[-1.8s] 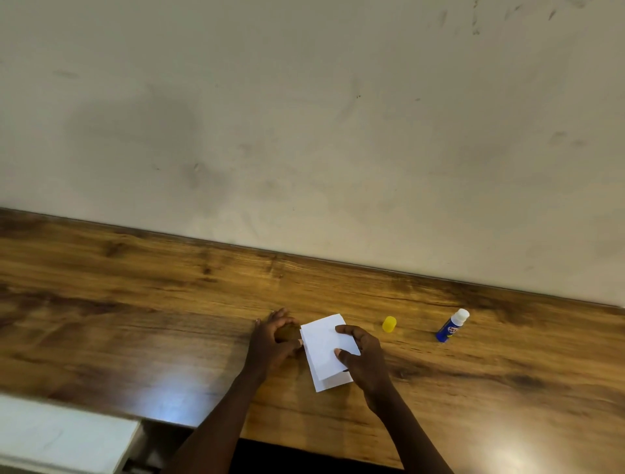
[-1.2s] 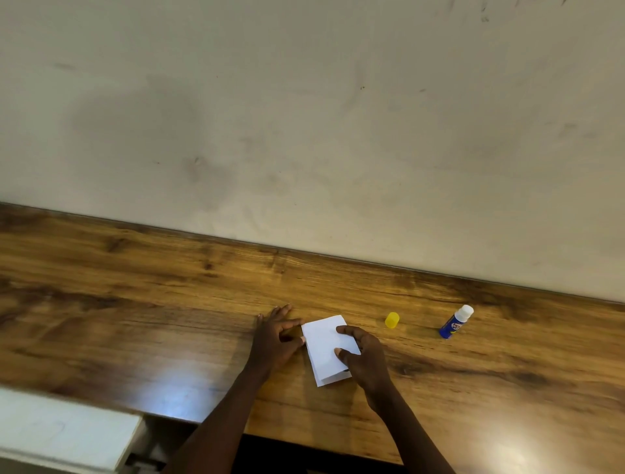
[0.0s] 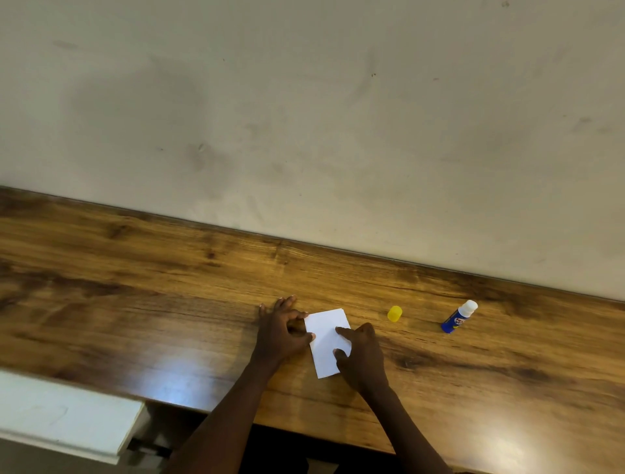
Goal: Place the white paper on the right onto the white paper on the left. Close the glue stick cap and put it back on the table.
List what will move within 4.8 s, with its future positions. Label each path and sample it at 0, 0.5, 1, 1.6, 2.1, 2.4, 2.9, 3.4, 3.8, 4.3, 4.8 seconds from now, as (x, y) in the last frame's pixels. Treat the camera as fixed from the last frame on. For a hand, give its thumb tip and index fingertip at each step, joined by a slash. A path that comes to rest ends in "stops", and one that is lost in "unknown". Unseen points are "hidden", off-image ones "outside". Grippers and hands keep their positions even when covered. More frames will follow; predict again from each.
left hand: (312, 328)/(303, 307) (312, 327)/(303, 306) (312, 328)/(303, 308) (313, 328)/(303, 308) (313, 328)/(304, 309) (308, 322)/(305, 307) (310, 325)/(303, 301) (310, 325)/(305, 301) (308, 325)/(307, 306) (302, 319)/(306, 303) (314, 325)/(314, 302)
right hand: (335, 342)/(340, 320) (327, 347)/(317, 313) (341, 335)/(344, 305) (342, 384)/(351, 350) (305, 422)/(314, 397) (310, 367)/(309, 343) (310, 369)/(311, 335) (338, 360)/(334, 353) (388, 316)/(406, 294) (388, 324)/(395, 311) (388, 324)/(396, 313)

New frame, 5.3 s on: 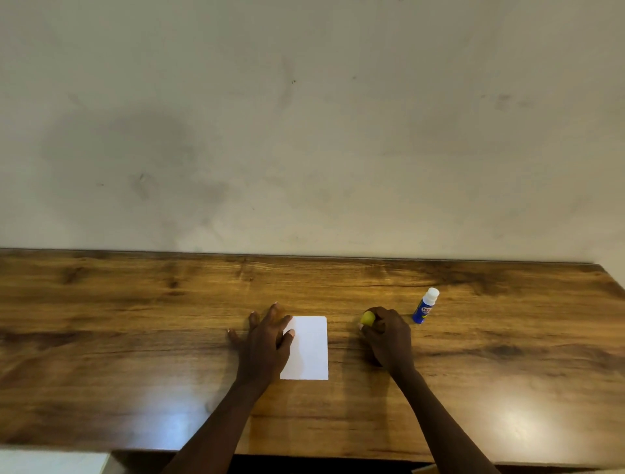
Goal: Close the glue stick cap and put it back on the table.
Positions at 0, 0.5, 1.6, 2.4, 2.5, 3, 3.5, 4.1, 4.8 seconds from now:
yellow glue stick cap: (368, 319) (440, 345) (410, 16) outside outside (278, 30) (275, 72) (292, 67) (285, 65)
blue glue stick: (425, 306) (425, 306) (350, 130) (298, 79) (295, 80) (268, 105) (255, 136) (262, 142) (261, 125)
left hand: (290, 326)/(287, 309) (439, 325)/(414, 292) (364, 122)/(349, 126) (331, 52)/(305, 66) (329, 52)/(303, 70) (301, 98)/(276, 118) (295, 127)/(270, 158) (302, 136)/(274, 115) (298, 122)/(268, 98)
right hand: (362, 325)/(369, 312) (430, 352)/(435, 337) (384, 53)/(379, 17) outside (311, 16)/outside (286, 81)/(272, 57) (268, 118)/(271, 105) (241, 90)/(313, 137) (262, 27)/(335, 104)

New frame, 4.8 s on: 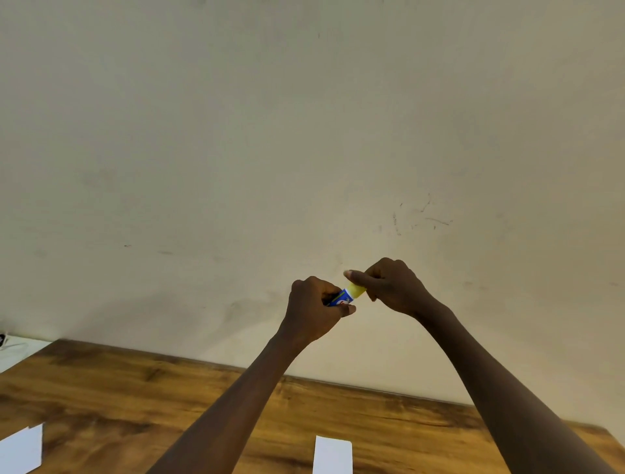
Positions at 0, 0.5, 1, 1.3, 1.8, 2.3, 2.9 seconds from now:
yellow glue stick cap: (355, 289) (349, 297) (352, 294) (350, 307) (355, 295) (393, 374) (394, 431)
blue glue stick: (338, 300) (333, 306) (336, 308) (337, 316) (347, 322) (390, 397) (392, 449)
left hand: (354, 301)/(339, 287) (348, 308)/(334, 295) (350, 310)/(337, 298) (351, 318)/(338, 309) (359, 318)/(352, 317) (376, 410)/(358, 381) (311, 424)/(300, 403)
right hand: (344, 270)/(370, 297) (344, 286)/(356, 294) (345, 276)/(351, 293) (340, 293)/(359, 312) (347, 307)/(353, 306) (387, 389)/(394, 382) (388, 441)/(397, 432)

